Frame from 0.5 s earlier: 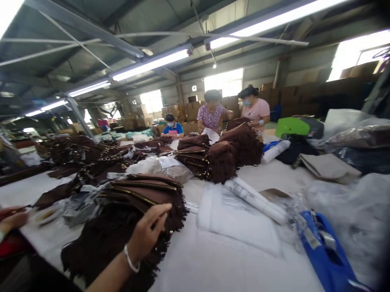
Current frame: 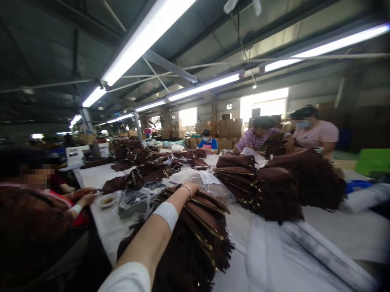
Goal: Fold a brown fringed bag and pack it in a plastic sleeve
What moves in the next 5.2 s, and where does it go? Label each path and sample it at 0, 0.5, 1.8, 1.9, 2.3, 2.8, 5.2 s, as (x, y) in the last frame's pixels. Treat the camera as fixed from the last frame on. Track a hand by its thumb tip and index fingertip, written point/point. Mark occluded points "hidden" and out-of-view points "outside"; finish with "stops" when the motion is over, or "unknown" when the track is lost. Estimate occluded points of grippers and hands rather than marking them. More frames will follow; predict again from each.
brown fringed bag: (198, 200) (255, 183) outside outside outside outside outside
left hand: (202, 190)/(198, 189) (227, 168)/(231, 162) outside outside outside outside outside

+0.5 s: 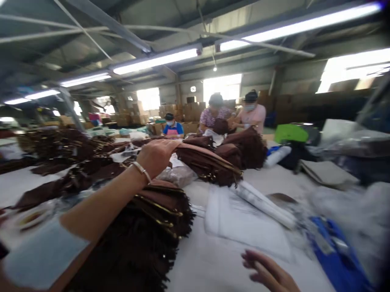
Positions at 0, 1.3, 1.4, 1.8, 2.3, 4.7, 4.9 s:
brown fringed bag: (204, 161) outside outside outside outside outside outside
left hand: (177, 151)/(182, 144) outside outside outside outside outside outside

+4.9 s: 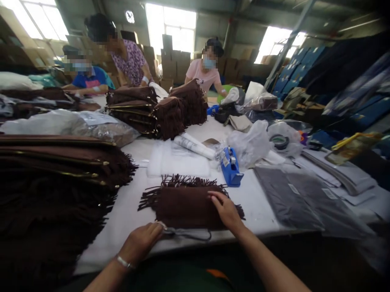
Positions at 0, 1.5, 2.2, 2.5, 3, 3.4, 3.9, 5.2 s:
right hand: (210, 199)/(205, 195) (182, 222)/(166, 212) (177, 239)/(165, 231) (178, 237)/(165, 230) (177, 238)/(166, 229) (195, 215)/(191, 201) (180, 238)/(169, 222) (211, 242)/(203, 230)

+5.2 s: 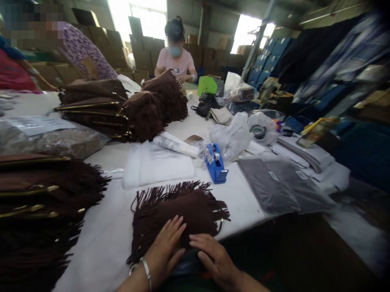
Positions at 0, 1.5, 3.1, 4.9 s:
brown fringed bag: (177, 221) (175, 220) (168, 212) hidden
left hand: (178, 244)/(187, 223) (115, 217)/(125, 217) (161, 232)/(171, 216) (151, 175)/(156, 174)
right hand: (201, 258)/(191, 246) (220, 188)/(211, 192) (189, 193)/(174, 197) unknown

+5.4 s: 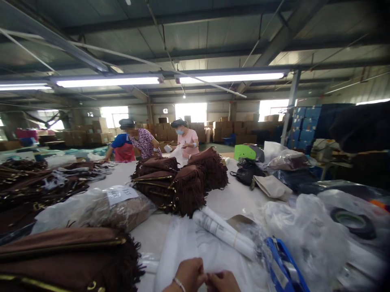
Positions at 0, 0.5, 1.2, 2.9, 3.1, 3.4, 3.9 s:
clear plastic sleeve: (198, 258) (200, 266) (209, 282) hidden outside outside outside
left hand: (204, 278)/(201, 275) (196, 247)/(199, 244) outside unknown

